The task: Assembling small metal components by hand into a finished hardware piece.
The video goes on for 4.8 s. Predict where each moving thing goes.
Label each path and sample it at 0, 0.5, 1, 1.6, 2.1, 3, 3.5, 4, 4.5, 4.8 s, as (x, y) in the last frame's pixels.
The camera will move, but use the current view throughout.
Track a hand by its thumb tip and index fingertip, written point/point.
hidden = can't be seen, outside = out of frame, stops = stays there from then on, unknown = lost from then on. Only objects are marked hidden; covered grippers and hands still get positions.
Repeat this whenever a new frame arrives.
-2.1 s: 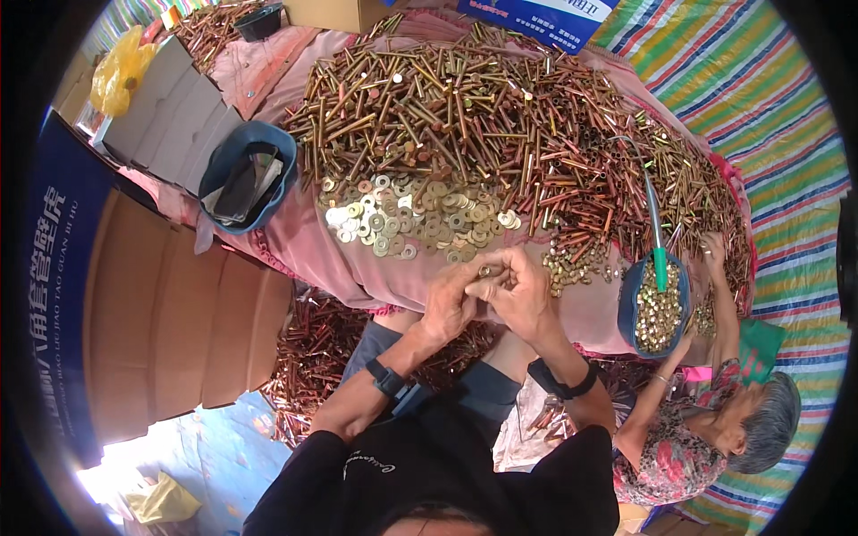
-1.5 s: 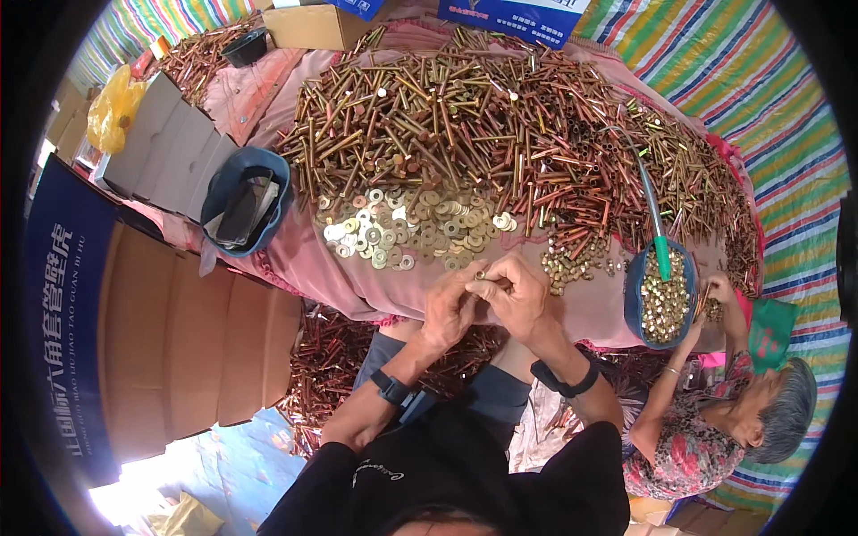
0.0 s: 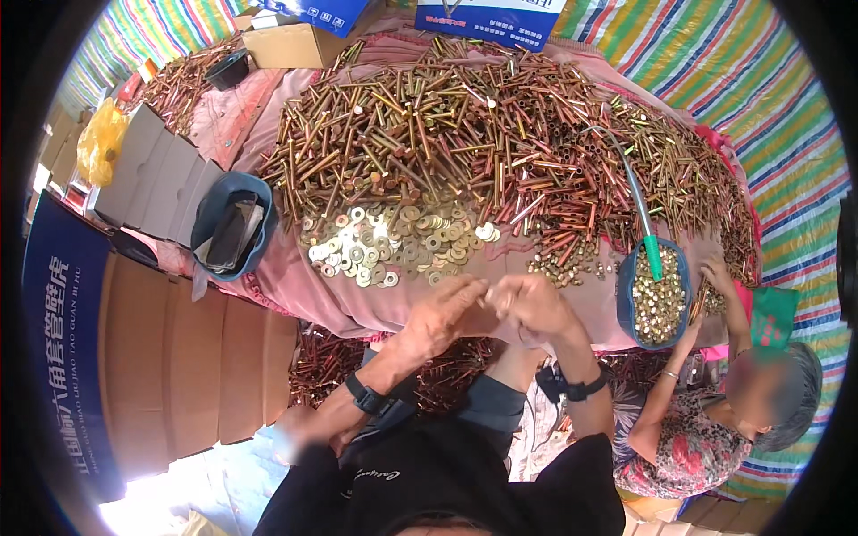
flat metal washer: hidden (487, 241) (472, 278) (474, 289) hidden hidden hidden hidden hidden hidden
small brass cone nut: hidden hidden hidden hidden hidden hidden hidden hidden (531, 244) (507, 261)
left hand: (473, 313)/(487, 284) (468, 286)/(468, 271) (472, 289)/(474, 281) (474, 290)/(466, 262) (473, 288)/(472, 270) (473, 293)/(474, 275) (467, 288)/(465, 262) (474, 290)/(470, 267) (478, 292)/(475, 271) (478, 288)/(478, 266)
right hand: (487, 303)/(489, 312) (488, 247)/(487, 244) (479, 272)/(476, 278) (502, 196)/(511, 203) (524, 250)/(524, 251) (463, 287)/(462, 259) (544, 246)/(548, 249) (557, 243)/(554, 240) (535, 255)/(534, 247) (507, 269)/(504, 260)

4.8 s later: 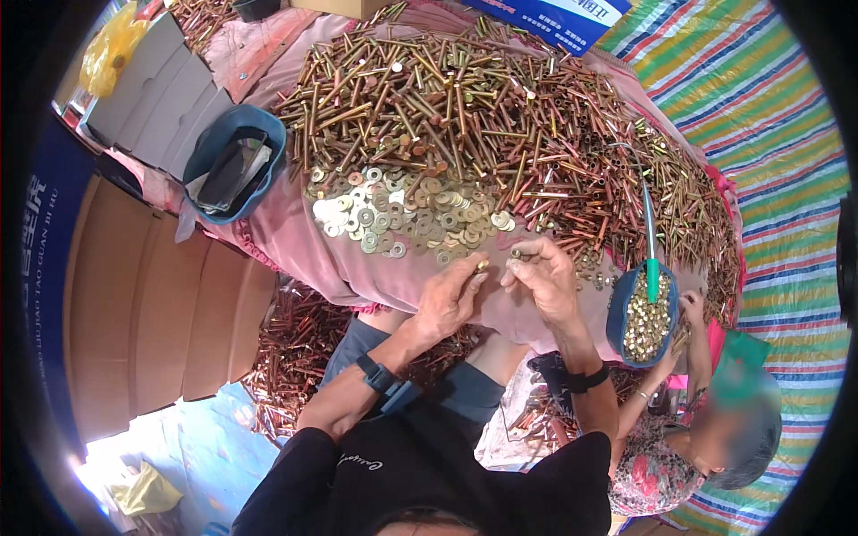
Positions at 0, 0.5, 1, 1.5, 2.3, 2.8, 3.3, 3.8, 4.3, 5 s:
small brass cone nut: (516, 253) (501, 261) (502, 258) (483, 269) (480, 269) (478, 270) hidden hidden hidden hidden
left hand: (480, 275)/(483, 252) (480, 277)/(485, 255) (480, 277)/(485, 253) (477, 281)/(482, 257) (467, 282)/(477, 264) (467, 284)/(475, 264) (467, 286)/(474, 268) (482, 337)/(475, 329) (512, 197)/(497, 193) (493, 209)/(487, 206)
right hand: (515, 262)/(512, 252) (500, 269)/(498, 255) (505, 265)/(498, 248) (487, 274)/(488, 256) (473, 275)/(484, 267) (473, 279)/(483, 268) (468, 284)/(487, 269) (490, 302)/(503, 314) (512, 258)/(513, 260) (494, 230)/(497, 225)

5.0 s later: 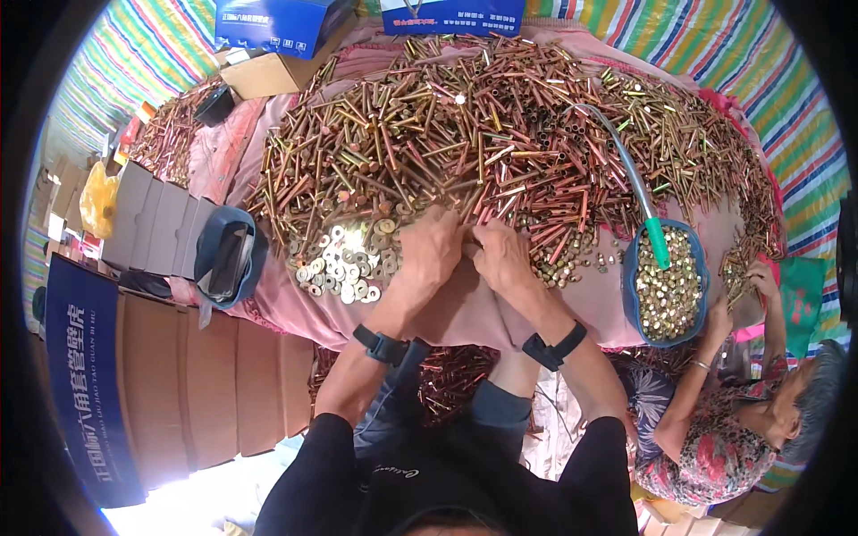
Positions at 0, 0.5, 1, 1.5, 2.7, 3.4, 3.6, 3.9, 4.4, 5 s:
flat metal washer: hidden (472, 239) (458, 271) (453, 284) hidden hidden hidden hidden hidden hidden
small brass cone nut: hidden hidden hidden hidden hidden (512, 236) (495, 267) (475, 271) (460, 273) (453, 283)
left hand: (460, 226)/(454, 225) (433, 240)/(431, 235) (456, 297)/(460, 288) (456, 298)/(457, 288) (456, 299)/(449, 274) (458, 299)/(456, 287) (460, 297)/(458, 283) (460, 297)/(458, 277) (463, 300)/(458, 279) (456, 300)/(456, 285)
right hand: (473, 245)/(475, 238) (484, 247)/(481, 238) (469, 269)/(460, 263) (482, 238)/(485, 221) (462, 287)/(465, 267) (512, 242)/(525, 243) (492, 275)/(504, 271) (472, 278)/(474, 274) (467, 280)/(464, 265) (449, 293)/(458, 277)

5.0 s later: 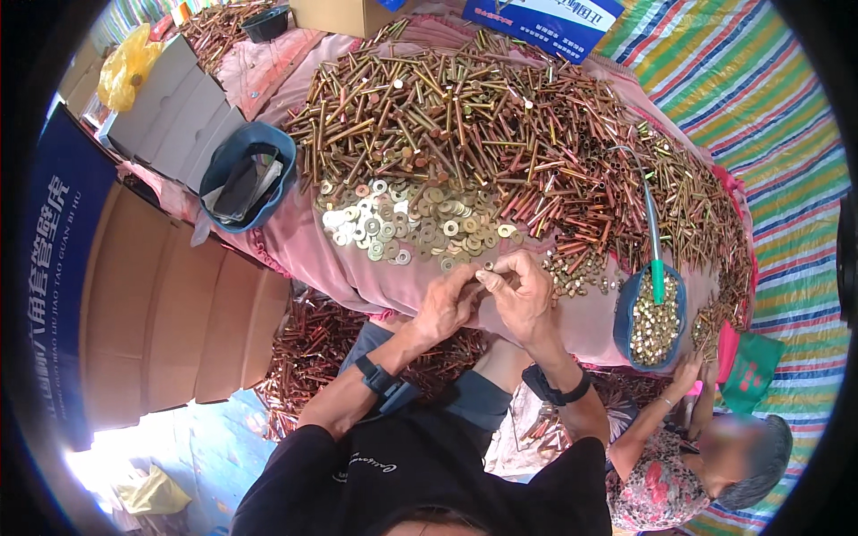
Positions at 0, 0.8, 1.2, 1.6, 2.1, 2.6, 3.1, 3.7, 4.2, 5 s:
brass anchor bolt: (485, 269) (479, 277) (486, 289) (433, 313) hidden hidden hidden hidden hidden hidden
brass anchor bolt: hidden hidden hidden hidden (480, 250) (470, 267) (477, 268) (470, 266) (474, 266) (468, 270)
flat metal washer: hidden hidden hidden hidden hidden (502, 231) (486, 256) (470, 269) hidden hidden
copper-colored sleeve tube: hidden hidden hidden hidden hidden hidden hidden (505, 207) (489, 266) hidden
left hand: (476, 284)/(481, 270) (473, 286)/(480, 272) (475, 296)/(476, 289) (412, 320)/(420, 306) (442, 284)/(444, 261) (472, 277)/(476, 262) (477, 281)/(479, 269) (474, 278)/(475, 250) stops
right hand: (483, 275)/(493, 263) (477, 280)/(493, 268) (485, 286)/(497, 281) (506, 222)/(498, 212) (494, 252)/(494, 239) (503, 234)/(508, 224) (486, 254)/(484, 255) (504, 222)/(509, 235) (481, 267)/(491, 260) (548, 250)/(556, 250)

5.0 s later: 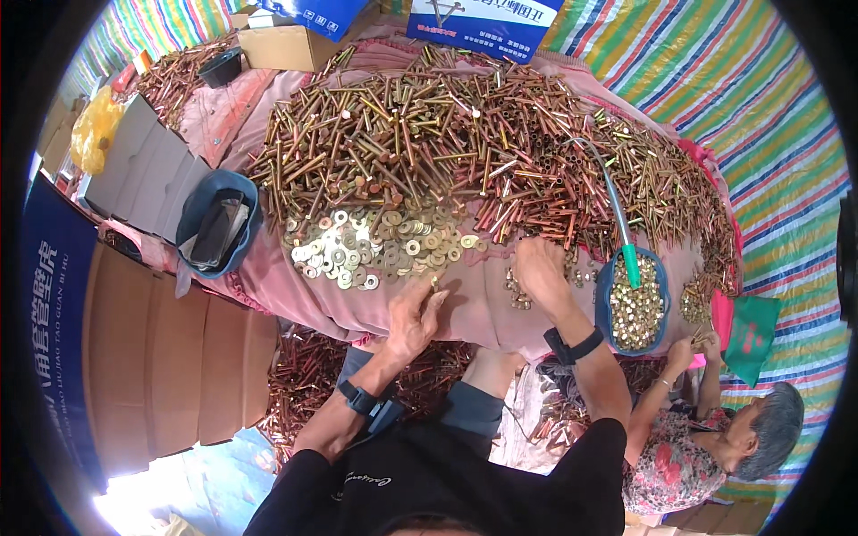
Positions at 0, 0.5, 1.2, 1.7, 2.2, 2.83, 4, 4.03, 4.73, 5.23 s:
brass anchor bolt: (436, 284) (439, 279) (444, 283) (437, 286) (457, 295) hidden hidden hidden hidden hidden
small brass cone nut: hidden (482, 258) (444, 280) (438, 283) hidden hidden hidden hidden hidden hidden
left hand: (441, 293)/(440, 269) (443, 291)/(440, 265) (445, 294)/(447, 281) (439, 299)/(440, 285) (448, 317)/(444, 302) (368, 328)/(369, 316) (412, 292)/(412, 281) (411, 291)/(410, 282) (412, 295)/(410, 287) (417, 298)/(416, 289)
right hand: (515, 252)/(523, 251) (486, 260)/(476, 249) (440, 288)/(443, 273) (434, 293)/(440, 272) (452, 272)/(468, 270) (517, 173)/(526, 170) (482, 181)/(489, 179) (494, 175)/(504, 172) (478, 189)/(493, 200) (473, 188)/(471, 189)

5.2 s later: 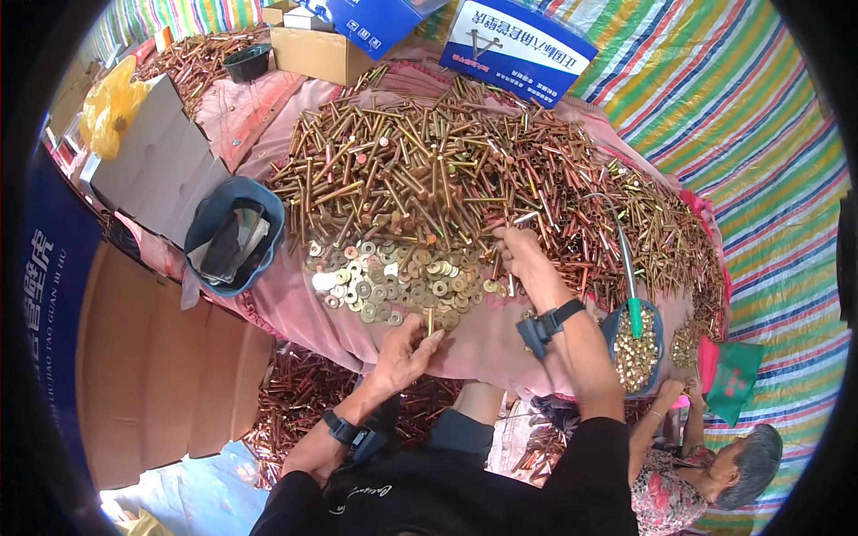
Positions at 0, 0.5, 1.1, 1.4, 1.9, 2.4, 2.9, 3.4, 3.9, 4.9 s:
bunch of brass bolts: (430, 323) (420, 323) (392, 311) (393, 316) (411, 326) (390, 316) (407, 339) (397, 327) (398, 323) (386, 307)
left hand: (440, 337)/(438, 327) (426, 322)/(431, 317) (400, 311)/(405, 302) (402, 312)/(407, 308) (423, 320)/(429, 311) (408, 313)/(411, 314) (424, 335)/(418, 329) (414, 325)/(412, 322) (413, 322)/(414, 320) (406, 304)/(400, 294)
right hand: (497, 230)/(494, 231) (502, 244)/(503, 254) (482, 239)/(493, 245) (494, 256)/(509, 257) (501, 305)/(508, 306) (506, 238)/(500, 236) (529, 205)/(538, 201) (524, 220)/(539, 223) (527, 219)/(527, 220) (445, 273)/(461, 282)

